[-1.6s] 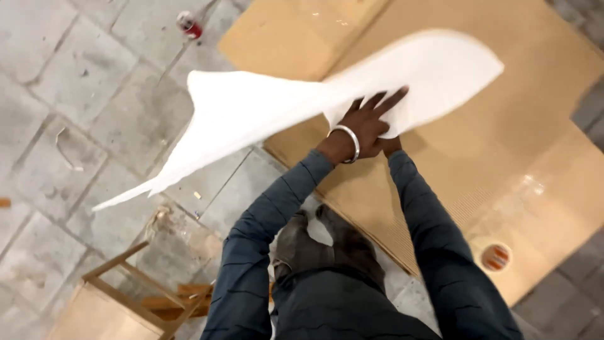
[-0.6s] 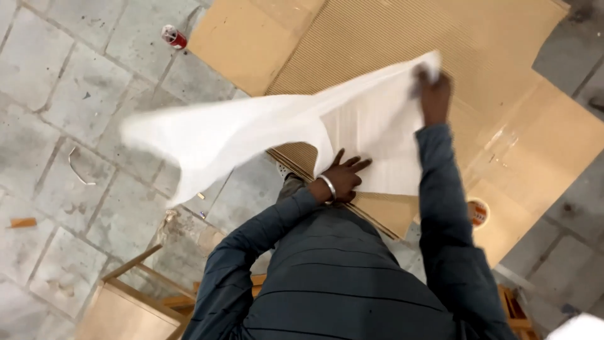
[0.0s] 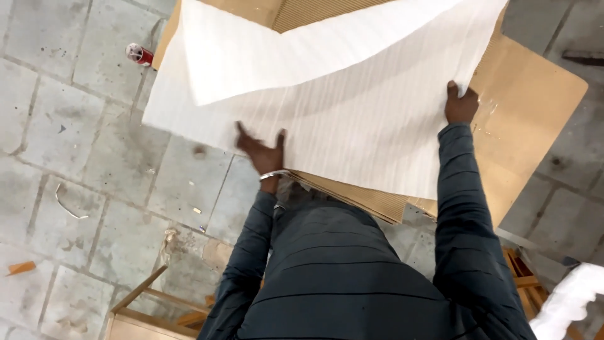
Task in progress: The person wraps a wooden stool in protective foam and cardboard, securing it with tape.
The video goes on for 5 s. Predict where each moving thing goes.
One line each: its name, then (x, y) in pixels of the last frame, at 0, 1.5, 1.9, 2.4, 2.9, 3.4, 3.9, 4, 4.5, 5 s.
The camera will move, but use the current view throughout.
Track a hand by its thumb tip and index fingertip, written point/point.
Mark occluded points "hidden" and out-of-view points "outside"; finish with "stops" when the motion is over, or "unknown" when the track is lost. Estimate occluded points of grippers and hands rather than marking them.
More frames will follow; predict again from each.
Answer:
white foam sheet: (326, 90) (332, 95) (361, 96) (375, 113) (365, 99) stops
left hand: (283, 131)/(235, 122) (282, 210)/(279, 214) (350, 207)/(343, 221) (322, 181)/(311, 165) (315, 189)/(303, 167) (315, 189)/(302, 168) (313, 192)/(303, 172) (314, 193)/(303, 173) (314, 195)/(304, 177) (297, 176)/(281, 172)
right hand: (449, 82)/(460, 82) (390, 120)/(396, 99) (334, 156)/(341, 126) (367, 180)/(366, 147) (370, 175)/(369, 145) (367, 169)/(367, 140) (365, 166)/(363, 139) stops

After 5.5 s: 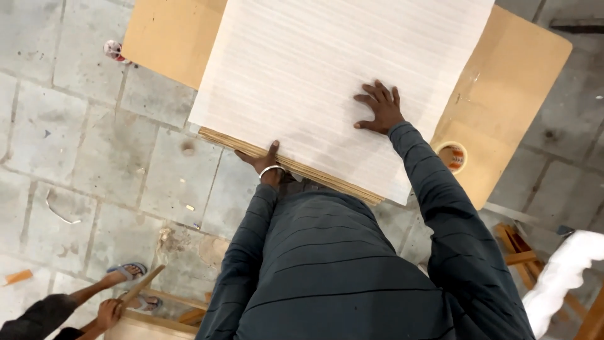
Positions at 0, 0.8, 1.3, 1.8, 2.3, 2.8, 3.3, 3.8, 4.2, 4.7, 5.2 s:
left hand: (279, 144)/(236, 149) (274, 137)/(228, 124) (309, 160)/(314, 109) (316, 148)/(312, 100) (309, 148)/(305, 101) (305, 143)/(298, 97) (287, 135)/(280, 105) (303, 140)/(290, 98) (312, 143)/(302, 94) (313, 148)/(309, 100) (311, 148)/(307, 100)
right hand: (353, 128)/(356, 97) (352, 128)/(355, 97) (362, 127)/(364, 96) (355, 146)/(364, 132) (496, 224)/(515, 182) (389, 167)/(387, 123) (335, 134)/(323, 100) (399, 164)/(403, 159) (353, 153)/(354, 150) (355, 148)/(356, 144) (362, 139)/(370, 129)

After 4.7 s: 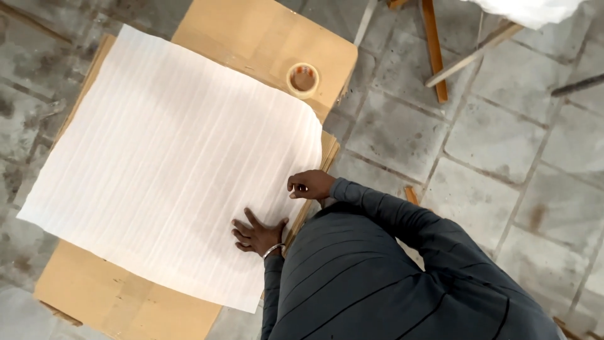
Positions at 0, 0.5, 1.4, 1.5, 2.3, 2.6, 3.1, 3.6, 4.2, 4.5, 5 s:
wooden stool leg frame: hidden hidden (269, 37) (269, 37) (268, 84) (246, 124) (223, 147) (198, 109) (222, 159) (242, 158) (250, 164)
left hand: (288, 220)/(244, 209) (287, 222)/(244, 209) (295, 221)/(254, 204) (296, 220)/(255, 203) (298, 216)/(255, 201) (299, 215)/(259, 196) (298, 211)/(259, 189) (299, 208)/(258, 189) (301, 211)/(262, 190) stops
right hand: (291, 198)/(292, 191) (295, 179)/(293, 165) (313, 90)/(310, 80) (313, 68)/(310, 57) (287, 102)/(277, 96) (295, 153)/(259, 163) (284, 169)/(250, 188) (242, 127)/(221, 108) (257, 132)/(231, 137) (267, 147)/(247, 147) (263, 159)/(249, 147)

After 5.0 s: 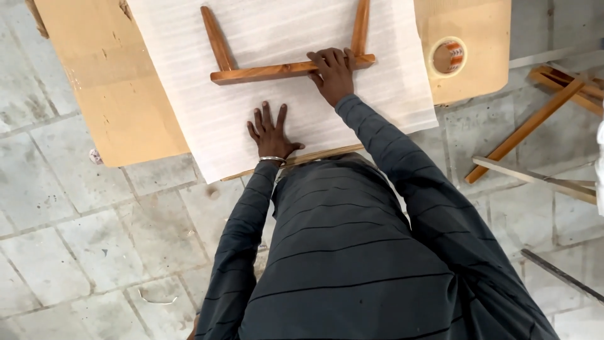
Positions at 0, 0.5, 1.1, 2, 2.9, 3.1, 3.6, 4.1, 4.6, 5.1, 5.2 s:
wooden stool leg frame: (293, 70) (298, 65) (296, 66) (296, 64) (294, 58) (294, 57) (292, 57) (295, 50) (297, 50) (303, 52) (303, 52)
left hand: (305, 149)/(284, 105) (305, 152)/(286, 107) (304, 153)/(284, 109) (307, 153)/(285, 109) (307, 156)/(288, 111) (307, 156)/(288, 110) (307, 153)/(286, 109) (305, 165)/(290, 119) (306, 165)/(291, 119) (289, 131)/(289, 126) (290, 127)/(289, 124)
right hand: (311, 76)/(310, 52) (314, 66)/(313, 54) (311, 68)/(311, 56) (369, 71)/(386, 39) (323, 53)/(317, 44) (324, 52)/(318, 43) (322, 52)/(316, 42) (340, 41)/(334, 27) (347, 37)/(338, 28) (333, 144)/(327, 115) (345, 138)/(344, 108)

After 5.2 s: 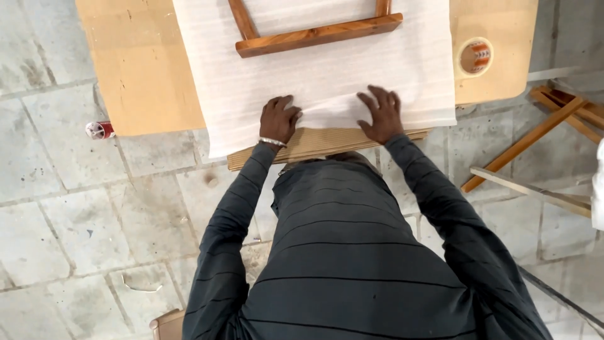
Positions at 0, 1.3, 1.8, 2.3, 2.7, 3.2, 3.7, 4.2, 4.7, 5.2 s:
white foam sheet: (313, 21) hidden outside stops
wooden stool leg frame: hidden hidden hidden outside (280, 3) (287, 13) (292, 12) outside (335, 21) (336, 61)
left hand: (299, 114)/(298, 111) (188, 39)/(176, 15) (242, 59)/(220, 43) (245, 60)/(224, 45) (235, 52)/(214, 33) (233, 39)/(214, 23) (231, 25)/(210, 10) (230, 24)/(210, 12) (219, 35)/(199, 24) (217, 38)/(197, 27)

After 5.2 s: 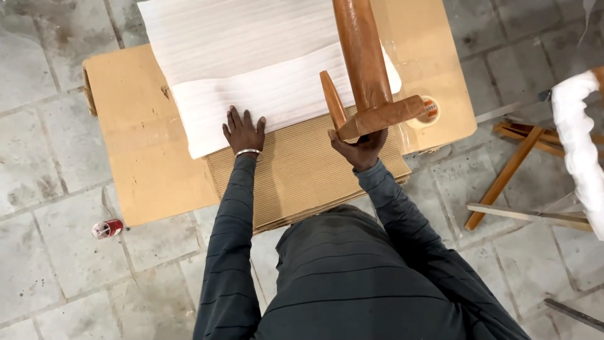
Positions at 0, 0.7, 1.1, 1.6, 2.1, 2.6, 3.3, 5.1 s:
white foam sheet: (269, 61) (269, 61) (269, 61) (269, 61) (269, 61) (269, 61) (269, 61) (291, 86)
wooden stool leg frame: (368, 123) (393, 84) (374, 78) (317, 86) (285, 89) (284, 75) (278, 76) (283, 71)
left hand: (263, 117)/(246, 111) (262, 118)/(245, 112) (266, 117)/(250, 111) (263, 129)/(245, 122) (254, 149)/(237, 141) (257, 137)/(241, 129) (259, 133)/(240, 125) (262, 140)/(219, 121)
right hand: (333, 135)/(366, 113) (423, 88)/(375, 54) (401, 72)/(348, 55) (314, 91)/(308, 83) (274, 96)/(272, 80) (349, 93)/(358, 71) (343, 102)/(345, 83) (364, 48)/(365, 48)

